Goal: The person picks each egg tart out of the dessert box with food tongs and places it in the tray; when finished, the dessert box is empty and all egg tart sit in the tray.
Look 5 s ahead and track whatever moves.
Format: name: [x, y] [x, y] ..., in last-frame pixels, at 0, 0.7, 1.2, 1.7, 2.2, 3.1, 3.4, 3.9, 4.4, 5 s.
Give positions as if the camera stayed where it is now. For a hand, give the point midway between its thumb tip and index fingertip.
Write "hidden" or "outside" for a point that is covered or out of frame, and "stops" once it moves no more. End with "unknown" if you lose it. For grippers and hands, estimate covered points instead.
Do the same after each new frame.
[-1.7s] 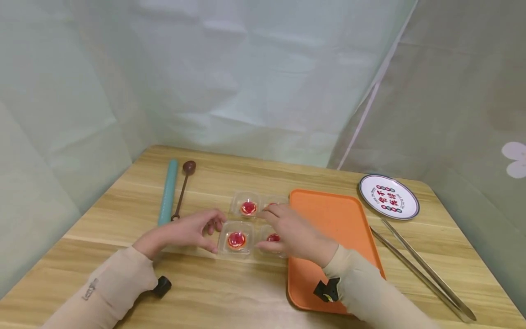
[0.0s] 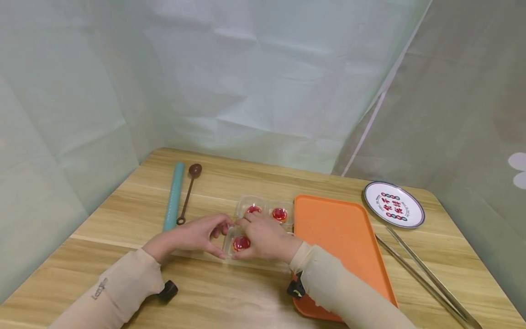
clear plastic dome lid: [240, 242] [240, 241] [242, 240] [255, 236] [255, 240] [256, 247] [251, 255] [241, 276] [233, 282] [233, 284]
left hand: [220, 244] [222, 242] [224, 239] [228, 236] [240, 238] [245, 247] [237, 255] [228, 271] [220, 281] [219, 284]
right hand: [225, 241] [223, 239] [227, 237] [242, 230] [254, 234] [257, 246] [253, 257] [245, 275] [235, 284] [235, 286]

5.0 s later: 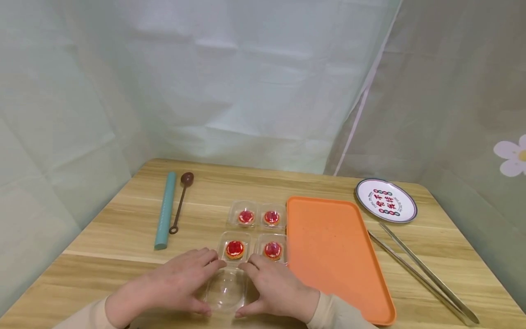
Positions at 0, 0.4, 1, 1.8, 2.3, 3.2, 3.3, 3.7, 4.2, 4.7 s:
left hand: [211, 291] [216, 281] [223, 248] [246, 246] [251, 251] [252, 251] [252, 251] [252, 251] [252, 247] [259, 255]
right hand: [228, 292] [231, 289] [250, 263] [260, 247] [257, 251] [255, 248] [255, 247] [257, 245] [267, 243] [274, 251]

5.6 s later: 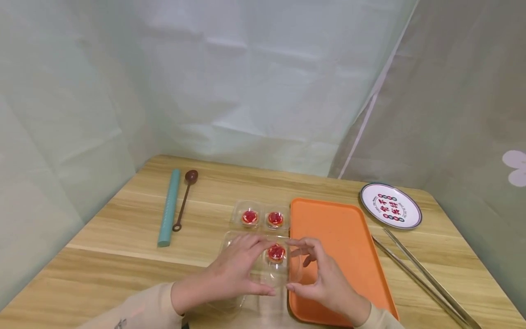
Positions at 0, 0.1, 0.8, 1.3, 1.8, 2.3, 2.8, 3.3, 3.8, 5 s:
clear plastic dome lid: [275, 265] [275, 266] [272, 286] [270, 292] stops
left hand: [266, 268] [266, 269] [258, 287] [254, 294] [253, 294] [253, 293] [252, 270] [240, 223] [232, 203] [228, 211]
right hand: [282, 265] [282, 266] [275, 285] [272, 295] [272, 294] [274, 292] [281, 278] [282, 249] [272, 220] [235, 208]

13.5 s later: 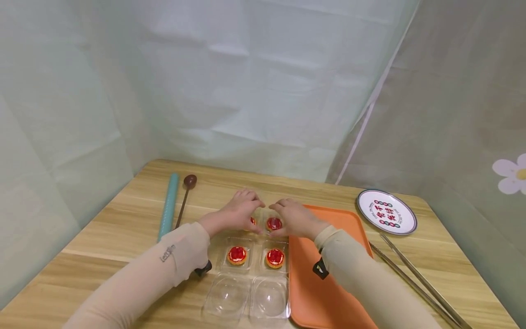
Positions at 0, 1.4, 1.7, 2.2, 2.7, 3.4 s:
clear plastic dome lid: [275, 222] [276, 220] [276, 216] [276, 206] [278, 198] [279, 195]
right hand: [260, 222] [259, 220] [262, 217] [269, 205] [272, 195] [272, 194]

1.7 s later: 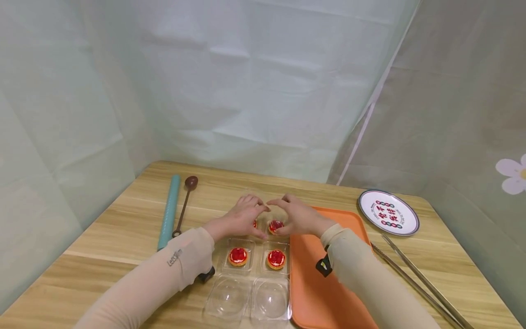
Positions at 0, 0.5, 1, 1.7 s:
clear plastic dome lid: [277, 218] [277, 207] [278, 199] [280, 196]
right hand: [263, 218] [269, 206] [273, 196] [273, 195]

